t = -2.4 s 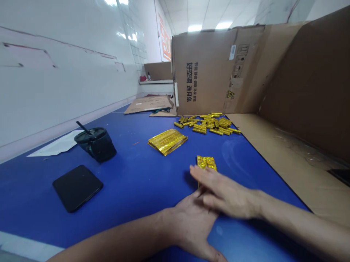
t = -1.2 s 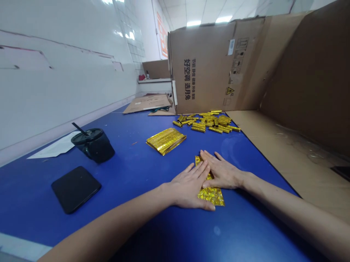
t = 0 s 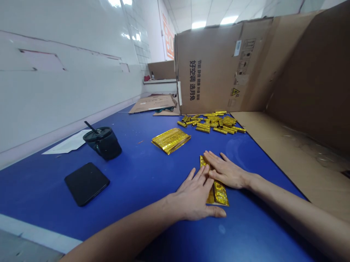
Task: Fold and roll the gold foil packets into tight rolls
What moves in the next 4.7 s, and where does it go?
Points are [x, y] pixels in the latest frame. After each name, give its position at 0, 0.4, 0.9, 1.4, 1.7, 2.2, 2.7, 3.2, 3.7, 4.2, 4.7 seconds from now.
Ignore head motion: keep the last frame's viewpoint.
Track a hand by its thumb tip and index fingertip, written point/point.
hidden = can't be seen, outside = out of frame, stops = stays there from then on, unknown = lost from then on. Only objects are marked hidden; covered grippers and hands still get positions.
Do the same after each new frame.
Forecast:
right hand: [208, 174]/[203, 155] [215, 157]/[210, 151] [214, 170]/[207, 160] [213, 168]/[207, 159] [213, 167]/[203, 162] [212, 172]/[203, 164] [214, 172]/[204, 161] [216, 168]/[206, 160] [216, 172]/[204, 163] stops

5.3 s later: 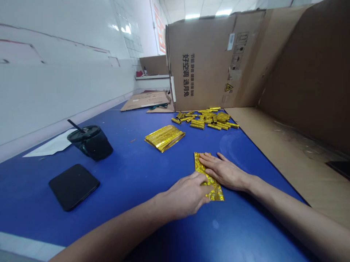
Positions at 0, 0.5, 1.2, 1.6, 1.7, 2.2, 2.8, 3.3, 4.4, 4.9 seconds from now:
gold foil sheet: [209, 176] [208, 177] [207, 176] [206, 176] [206, 176] [205, 169] stops
left hand: [209, 201]/[214, 191] [214, 214]/[214, 202] [206, 181]/[212, 170] [205, 180]/[211, 170] [205, 179]/[210, 169] [209, 199]/[211, 170] [203, 180]/[209, 169] [204, 180]/[209, 169] [198, 177]/[198, 178] [198, 177]/[199, 170]

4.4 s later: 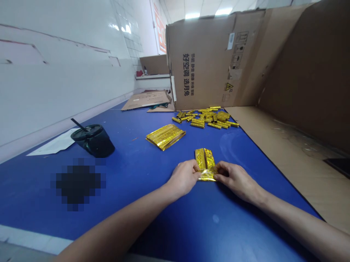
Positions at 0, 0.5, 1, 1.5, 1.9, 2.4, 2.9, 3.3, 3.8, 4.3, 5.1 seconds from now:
left hand: [199, 174]/[199, 175] [199, 174]/[200, 167] [198, 175]/[200, 170] [198, 174]/[199, 172] [205, 190]/[208, 181] [213, 205]/[209, 182] [215, 211]/[208, 177] [205, 193]/[199, 164] [214, 206]/[207, 176] [220, 212]/[209, 179] [203, 184]/[198, 166]
right hand: [216, 174]/[216, 176] [217, 175]/[216, 171] [218, 175]/[215, 178] [218, 176]/[219, 182] [217, 175]/[219, 181] [213, 203]/[204, 180] [212, 209]/[209, 179] [213, 224]/[202, 183] [215, 200]/[206, 181] [212, 205]/[204, 174] [214, 232]/[201, 186]

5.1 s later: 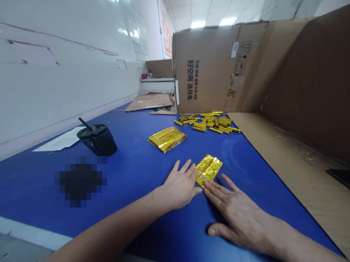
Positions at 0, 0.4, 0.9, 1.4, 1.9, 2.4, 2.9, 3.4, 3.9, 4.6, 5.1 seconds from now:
gold foil sheet: [207, 171] [206, 170] [212, 173] [213, 176] [216, 177] [216, 196] [219, 199] [211, 196] [212, 194] stops
left hand: [203, 188]/[199, 170] [203, 191]/[201, 187] [200, 183]/[202, 173] [201, 184]/[205, 174] [207, 191]/[205, 171] [200, 187]/[207, 184] [206, 193]/[207, 186] [202, 187]/[206, 182] [205, 197]/[207, 180] [206, 205]/[207, 179] [209, 207]/[211, 175]
right hand: [212, 238]/[201, 190] [210, 233]/[200, 189] [211, 241]/[198, 195] [209, 204]/[199, 181] [210, 219]/[200, 182] [210, 215]/[201, 194] [216, 196]/[208, 175] [212, 202]/[206, 178] [220, 202]/[210, 176] [223, 205]/[211, 174] [218, 207]/[207, 173]

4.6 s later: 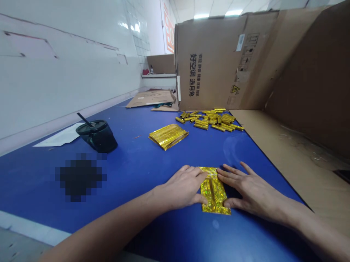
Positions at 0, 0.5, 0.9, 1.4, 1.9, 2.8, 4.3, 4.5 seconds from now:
gold foil sheet: [214, 191] [214, 191] [215, 191] [212, 186] [211, 184] [210, 179] [208, 177] [208, 177]
left hand: [207, 204]/[209, 177] [211, 206]/[213, 173] [208, 204]/[212, 175] [204, 203]/[210, 172] [203, 216]/[206, 170] [209, 205]/[209, 187] [202, 187]/[207, 179] [201, 189]/[207, 180]
right hand: [225, 205]/[213, 173] [220, 206]/[208, 172] [224, 203]/[213, 173] [228, 211]/[213, 172] [229, 205]/[214, 192] [224, 179]/[216, 181] [220, 185]/[218, 185] [218, 181]/[219, 185]

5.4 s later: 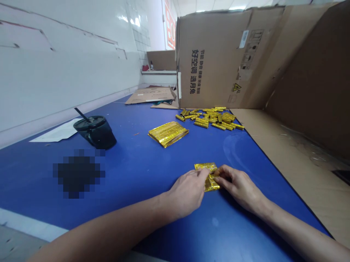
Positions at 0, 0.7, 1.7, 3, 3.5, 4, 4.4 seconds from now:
left hand: [202, 188]/[211, 177] [210, 200]/[218, 186] [207, 201]/[215, 187] [206, 194]/[214, 185] [205, 193]/[216, 185] stops
right hand: [217, 177]/[216, 180] [219, 176]/[217, 178] [223, 181]/[223, 180] [223, 179]/[224, 185] stops

